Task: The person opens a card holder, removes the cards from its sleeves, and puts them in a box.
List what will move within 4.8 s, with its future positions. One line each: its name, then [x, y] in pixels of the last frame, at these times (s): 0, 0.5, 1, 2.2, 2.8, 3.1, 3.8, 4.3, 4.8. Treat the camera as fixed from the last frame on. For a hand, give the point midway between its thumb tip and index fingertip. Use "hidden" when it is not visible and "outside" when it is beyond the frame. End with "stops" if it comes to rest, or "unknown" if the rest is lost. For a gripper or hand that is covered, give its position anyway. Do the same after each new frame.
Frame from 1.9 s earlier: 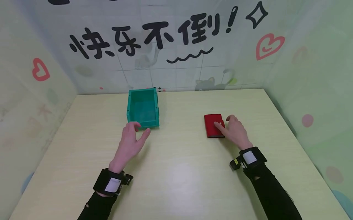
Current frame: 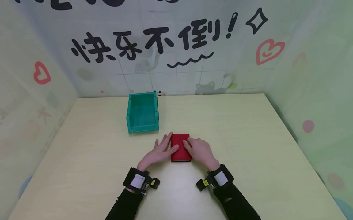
red card holder: [181, 147] [179, 149] [180, 150] [182, 150] [181, 151] [181, 151] [182, 152] [177, 153] [177, 153]
left hand: [173, 139] [173, 142] [174, 142] [177, 141] [176, 139] [175, 137] [173, 135] [169, 144] [176, 146]

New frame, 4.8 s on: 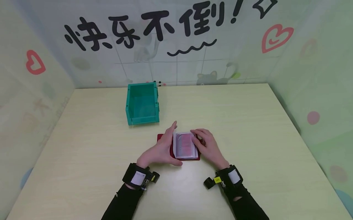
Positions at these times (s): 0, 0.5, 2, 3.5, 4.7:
red VIP card: [185, 145] [184, 144] [168, 147] stops
left hand: [177, 139] [180, 137] [163, 139] [162, 139] [127, 113]
right hand: [188, 134] [190, 133] [174, 144] stops

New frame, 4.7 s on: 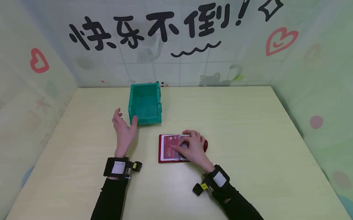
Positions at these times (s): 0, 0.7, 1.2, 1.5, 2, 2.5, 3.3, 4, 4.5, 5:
teal plastic box: [145, 104] [176, 104] stops
left hand: [130, 113] [164, 110] [163, 137] [164, 144] stops

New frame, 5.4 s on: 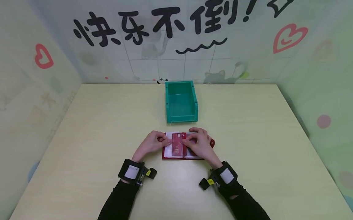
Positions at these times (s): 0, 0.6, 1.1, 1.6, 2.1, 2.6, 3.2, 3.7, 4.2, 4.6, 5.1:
red VIP card: [179, 145] [189, 142] [189, 111] [183, 107] [180, 109] stops
left hand: [166, 142] [166, 140] [166, 134] [167, 135] [167, 135] [167, 136] [167, 135] [173, 138] [182, 144] stops
right hand: [182, 141] [191, 137] [189, 109] [182, 98] [178, 106] [179, 109] [180, 103] [192, 132] [190, 135] [190, 133] [191, 130]

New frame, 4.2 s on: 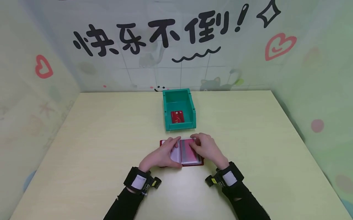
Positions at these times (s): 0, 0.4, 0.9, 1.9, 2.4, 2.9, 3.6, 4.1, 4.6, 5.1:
red VIP card: [189, 150] [188, 150] [188, 150] [183, 149] [184, 148] [183, 149] [183, 149] [182, 149] [172, 151] [170, 153]
left hand: [179, 149] [180, 149] [180, 149] [182, 140] [183, 142] [183, 142] [183, 143] [183, 143] [169, 147] [167, 151]
right hand: [187, 140] [186, 138] [188, 135] [185, 136] [183, 136] [183, 136] [184, 137] [183, 137] [178, 144] [174, 150]

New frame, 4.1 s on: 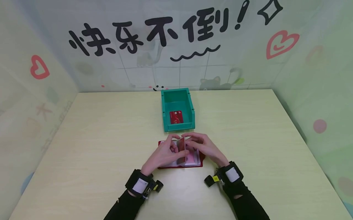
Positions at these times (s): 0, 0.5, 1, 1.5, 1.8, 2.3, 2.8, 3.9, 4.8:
red VIP card: [181, 150] [170, 153] [168, 154] [171, 154] [171, 154] [176, 153] [185, 148] [177, 112] [175, 117]
left hand: [181, 144] [167, 148] [165, 152] [162, 152] [162, 152] stops
right hand: [182, 138] [176, 145] [173, 151] [174, 150] [175, 148] [178, 146] [185, 138] [177, 106] [174, 118]

